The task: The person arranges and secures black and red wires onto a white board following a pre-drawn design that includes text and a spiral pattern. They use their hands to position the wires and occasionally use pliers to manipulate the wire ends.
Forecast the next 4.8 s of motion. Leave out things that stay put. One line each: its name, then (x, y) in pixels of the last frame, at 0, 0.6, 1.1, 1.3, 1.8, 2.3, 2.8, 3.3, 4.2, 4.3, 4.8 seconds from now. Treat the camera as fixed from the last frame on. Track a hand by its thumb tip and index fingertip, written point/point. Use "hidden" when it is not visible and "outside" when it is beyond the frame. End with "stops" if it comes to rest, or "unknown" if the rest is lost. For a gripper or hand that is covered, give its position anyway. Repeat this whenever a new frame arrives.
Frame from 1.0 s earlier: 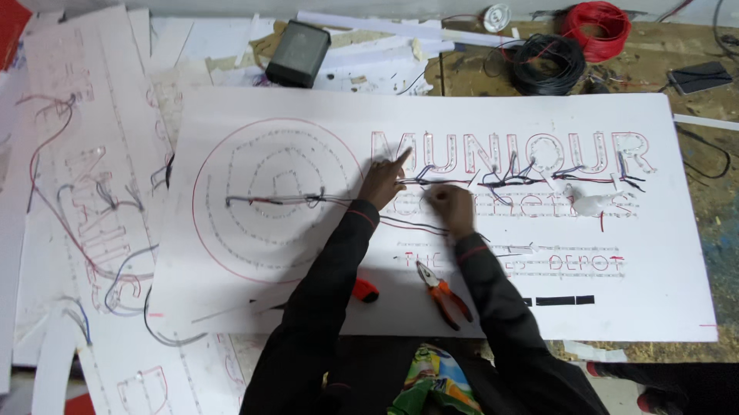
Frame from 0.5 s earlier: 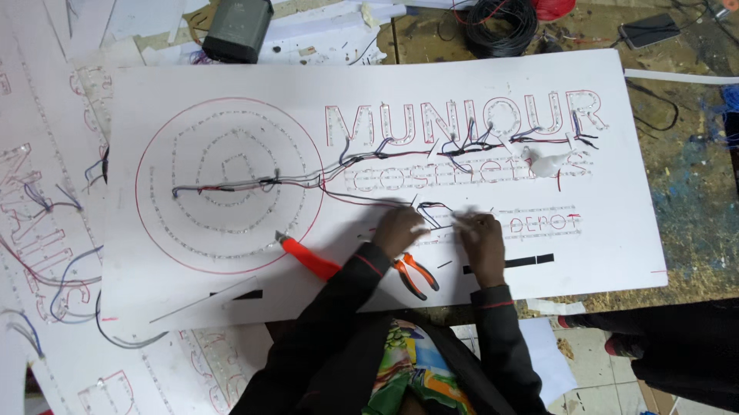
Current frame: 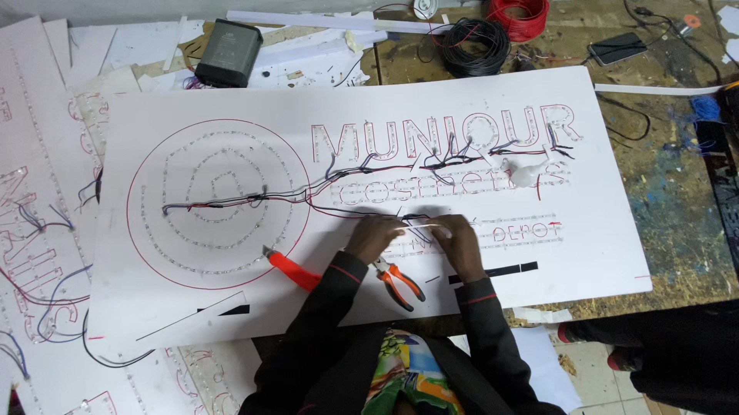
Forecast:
small white glue bottle: (523, 175) (523, 175) (523, 175) (523, 175) (523, 175) (523, 175) (527, 173) (418, 174) (414, 171) (412, 170) (412, 180)
short white fastening strip: (420, 226) (393, 222) hidden hidden hidden hidden (398, 216) stops
short white fastening strip: hidden hidden (403, 206) (388, 201) (376, 168) (380, 171) (376, 169) stops
left hand: (411, 237)/(415, 232) (388, 239)/(385, 234) (370, 235)/(364, 224) (374, 187)/(373, 179) (372, 174)/(376, 173) (382, 175)/(381, 169) (385, 177)/(386, 173) (386, 181)/(388, 167) (380, 175)/(387, 159) (380, 173)/(387, 158) (387, 183)/(386, 162)
right hand: (431, 236)/(428, 226) (394, 234)/(400, 236) (407, 204)/(401, 207) (390, 200)/(385, 198) (376, 166)/(379, 167) (391, 173)/(395, 175) (514, 164)/(547, 161) (407, 168)/(420, 174) (406, 163)/(414, 169) (406, 163)/(415, 168) (406, 173)/(414, 176)

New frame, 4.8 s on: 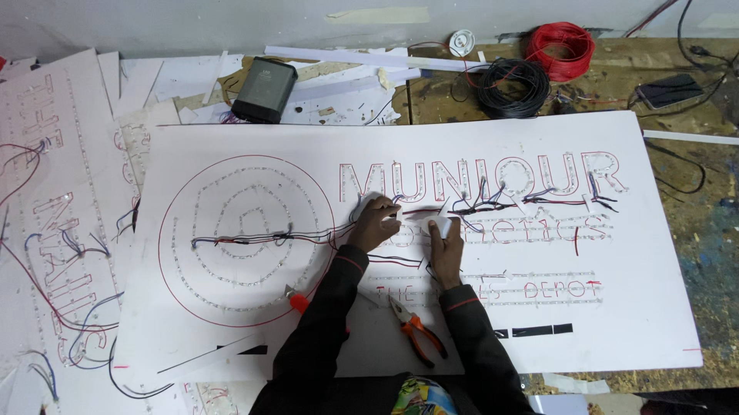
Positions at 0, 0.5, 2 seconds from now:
small white glue bottle: (440, 226) (443, 224) (487, 244)
left hand: (413, 227)/(413, 205) (409, 213)/(411, 205) (410, 219)/(407, 227)
right hand: (434, 219)/(442, 220) (431, 223)/(440, 225) (405, 211)/(405, 208)

